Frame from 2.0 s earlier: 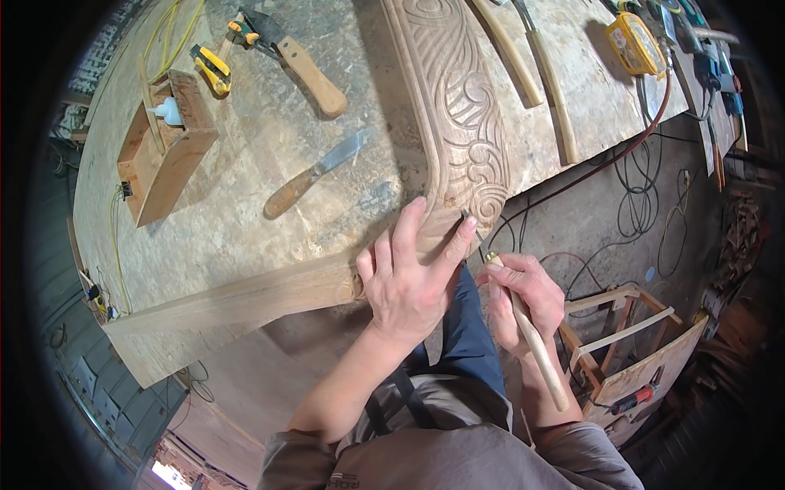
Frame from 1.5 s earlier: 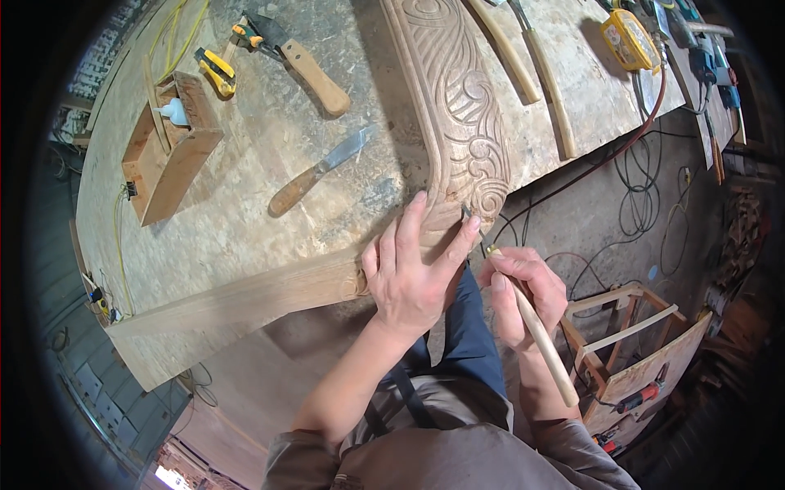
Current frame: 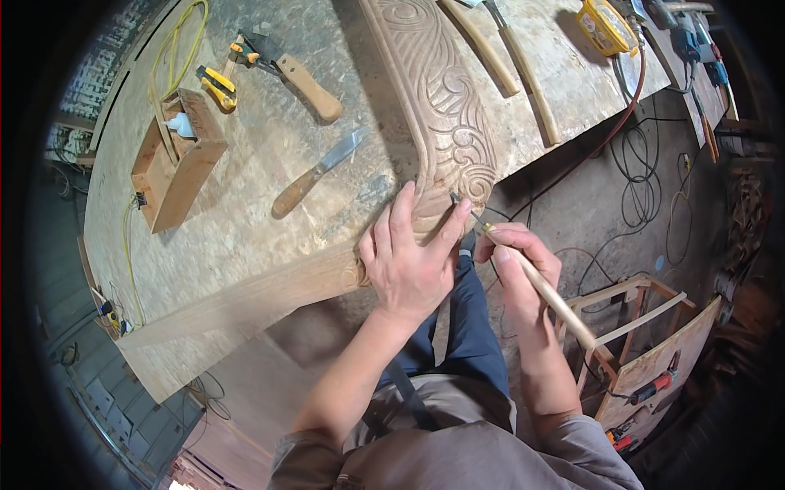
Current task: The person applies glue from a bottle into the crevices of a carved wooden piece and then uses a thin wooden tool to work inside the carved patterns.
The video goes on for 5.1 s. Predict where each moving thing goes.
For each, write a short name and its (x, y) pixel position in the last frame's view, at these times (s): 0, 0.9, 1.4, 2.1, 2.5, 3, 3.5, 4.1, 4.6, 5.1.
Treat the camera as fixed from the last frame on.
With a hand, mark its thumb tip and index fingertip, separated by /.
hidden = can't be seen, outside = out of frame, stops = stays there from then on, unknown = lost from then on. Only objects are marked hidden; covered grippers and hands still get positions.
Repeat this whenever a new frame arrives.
long wooden-handled carving scraper: (537, 279) (592, 111) (405, 86) (373, 94) (370, 95) (387, 83) (390, 74) (395, 82) (402, 78) (401, 80)
left hand: (445, 241)/(469, 199) (356, 228)/(351, 222) (300, 222)/(301, 224) stops
right hand: (504, 247)/(496, 234) (539, 118)/(538, 113) (405, 101)/(393, 108) (388, 134)/(392, 131) (396, 138)/(394, 138) (399, 124)/(397, 125) (397, 109)/(400, 122) (402, 128)/(406, 131) (403, 119)/(410, 119) (401, 127)/(408, 127)

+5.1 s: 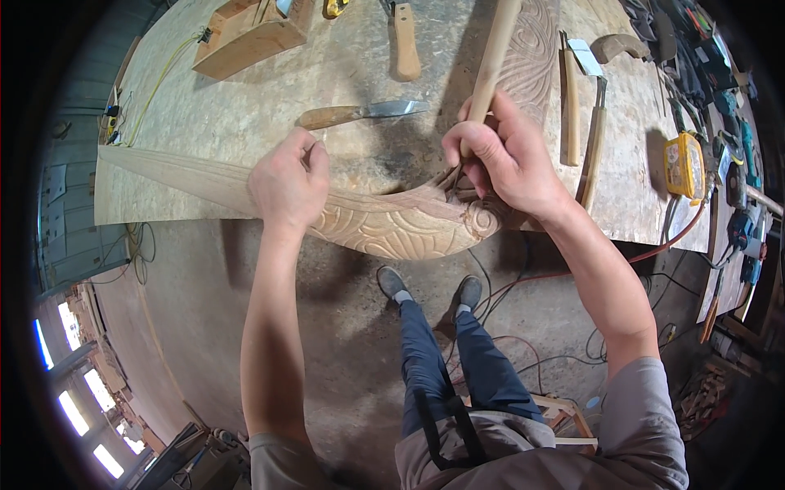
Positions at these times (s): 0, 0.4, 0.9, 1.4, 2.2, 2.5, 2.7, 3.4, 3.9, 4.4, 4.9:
long wooden-handled carving scraper: (487, 81) (494, 82) (604, 246) (533, 324) (448, 324) (475, 328) (478, 325) (478, 324) (472, 311) (473, 306) (477, 301)
left hand: (319, 146)/(315, 154) (319, 146)/(315, 152) (316, 148)/(313, 154) (385, 205)/(382, 176) (436, 255)/(464, 222) (445, 256)/(466, 219) (441, 249)/(470, 218) (448, 238)/(470, 217) (457, 233)/(468, 217) (451, 228)/(466, 211) (452, 225)/(468, 211)
right hand: (458, 118)/(464, 125) (465, 116)/(469, 120) (522, 203)/(535, 195) (502, 270)/(509, 235) (452, 268)/(454, 250) (460, 271)/(465, 255) (460, 273)/(468, 258) (459, 315)/(466, 275) (476, 400)/(493, 349) (481, 392)/(496, 345) (495, 394)/(500, 347)

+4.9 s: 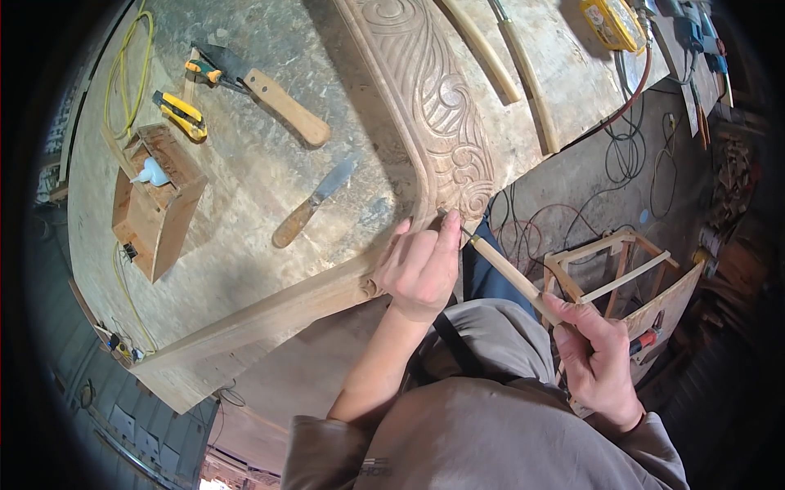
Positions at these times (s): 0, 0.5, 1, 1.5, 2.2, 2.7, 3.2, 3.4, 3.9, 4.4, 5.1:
long wooden-handled carving scraper: (512, 274) (492, 277) (506, 272) (491, 273) (502, 272) (492, 268) (493, 266) (499, 261) (498, 267) (484, 268) (526, 245)
left hand: (452, 223)/(458, 209) (447, 219)/(451, 206) (447, 218)/(454, 205) (439, 218)/(450, 204) (444, 216)/(453, 204) (440, 218)/(451, 204) (442, 214)/(451, 199) (434, 214)/(441, 196) (437, 217)/(457, 200) (440, 214)/(455, 201) (436, 213)/(416, 200)
right hand: (561, 330)/(547, 299) (519, 329)/(517, 301) (544, 327)/(536, 294) (525, 326)/(522, 298) (543, 327)/(535, 295) (529, 326)/(526, 296) (528, 315)/(517, 286) (534, 312)/(529, 284) (534, 317)/(529, 291) (521, 328)/(518, 301) (552, 303)/(546, 283)

